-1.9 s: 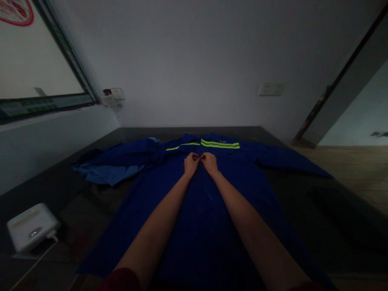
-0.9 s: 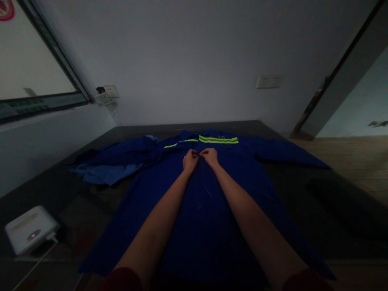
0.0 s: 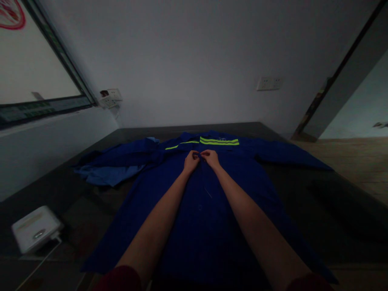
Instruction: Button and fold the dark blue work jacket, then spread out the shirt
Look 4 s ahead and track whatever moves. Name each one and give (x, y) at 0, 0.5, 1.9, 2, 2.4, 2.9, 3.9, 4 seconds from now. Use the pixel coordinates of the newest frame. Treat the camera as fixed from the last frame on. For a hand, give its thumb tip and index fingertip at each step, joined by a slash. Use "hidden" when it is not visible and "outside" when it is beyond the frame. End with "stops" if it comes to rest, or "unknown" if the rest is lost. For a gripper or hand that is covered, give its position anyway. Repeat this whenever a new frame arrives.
dark blue work jacket with neon stripes: (200, 184) (200, 184) (201, 186) (201, 185) (202, 184) (202, 178) (202, 174) (201, 175)
left hand: (197, 159)/(198, 154) (198, 162)/(200, 158) (136, 193)/(134, 183) (138, 188)/(136, 179) (168, 169)/(170, 163) unknown
right hand: (202, 156)/(200, 155) (211, 155)/(210, 156) (281, 186)/(282, 183) (276, 183)/(276, 178) (238, 171)/(239, 162) (228, 164)/(230, 157) (223, 224)/(219, 209) (225, 217)/(221, 213)

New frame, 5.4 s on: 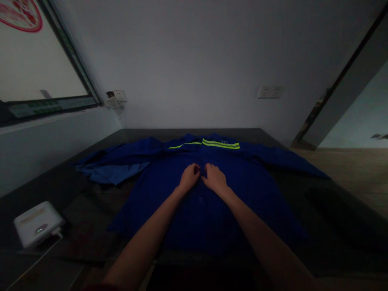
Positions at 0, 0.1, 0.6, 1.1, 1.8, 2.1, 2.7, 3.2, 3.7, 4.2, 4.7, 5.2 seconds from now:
right hand: (203, 176)/(205, 170) (204, 175)/(205, 170) (210, 173)/(208, 170) (208, 172)/(205, 169) (209, 179)/(203, 172) (209, 175)/(209, 172) (206, 174)/(204, 173) (207, 171)/(203, 170) (207, 170)/(203, 171) (206, 174)/(203, 172) stops

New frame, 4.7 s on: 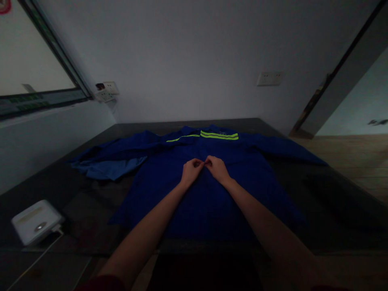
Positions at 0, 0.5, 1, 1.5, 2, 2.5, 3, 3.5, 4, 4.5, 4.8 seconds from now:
left hand: (202, 164)/(203, 164) (200, 164)/(200, 164) (200, 165)/(202, 161) (201, 166)/(201, 160) (202, 167)/(201, 162) (201, 167)/(201, 164) (201, 165)/(202, 163) (201, 166)/(202, 163) (203, 168)/(204, 164) (199, 186)/(200, 186) (199, 189)/(200, 187)
right hand: (206, 165)/(205, 164) (204, 164)/(203, 165) (204, 163)/(202, 165) (205, 162)/(203, 164) (205, 162)/(204, 163) (205, 164)/(204, 164) (206, 163)/(206, 162) (205, 164)/(205, 163) (207, 162)/(205, 162) (208, 185)/(204, 186) (208, 189)/(206, 189)

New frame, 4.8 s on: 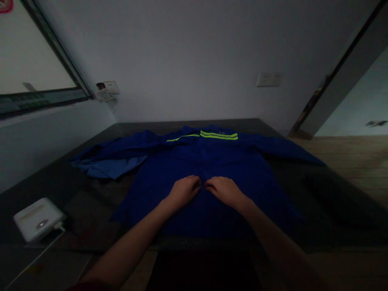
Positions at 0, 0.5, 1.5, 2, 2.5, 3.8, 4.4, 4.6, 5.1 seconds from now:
left hand: (198, 187)/(200, 186) (200, 191)/(200, 187) (202, 185)/(203, 185) (204, 189)/(204, 186) (203, 187)/(203, 186) (198, 183)/(202, 183) (204, 182)/(203, 177) stops
right hand: (208, 188)/(206, 188) (207, 188)/(211, 186) (216, 182)/(211, 180) (210, 184)/(204, 181) (209, 183)/(203, 181) (206, 183)/(203, 181) (206, 184)/(206, 184) stops

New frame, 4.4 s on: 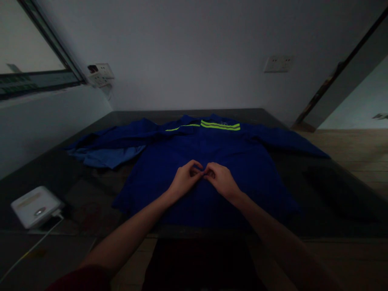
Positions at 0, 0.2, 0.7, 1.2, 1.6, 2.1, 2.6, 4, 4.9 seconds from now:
left hand: (204, 173)/(203, 169) (203, 174)/(202, 168) (203, 173)/(202, 168) (201, 173)/(201, 167) (202, 176)/(202, 167) (202, 177)/(200, 168) (204, 177)/(201, 169) (204, 175)/(202, 176) (204, 174)/(203, 176)

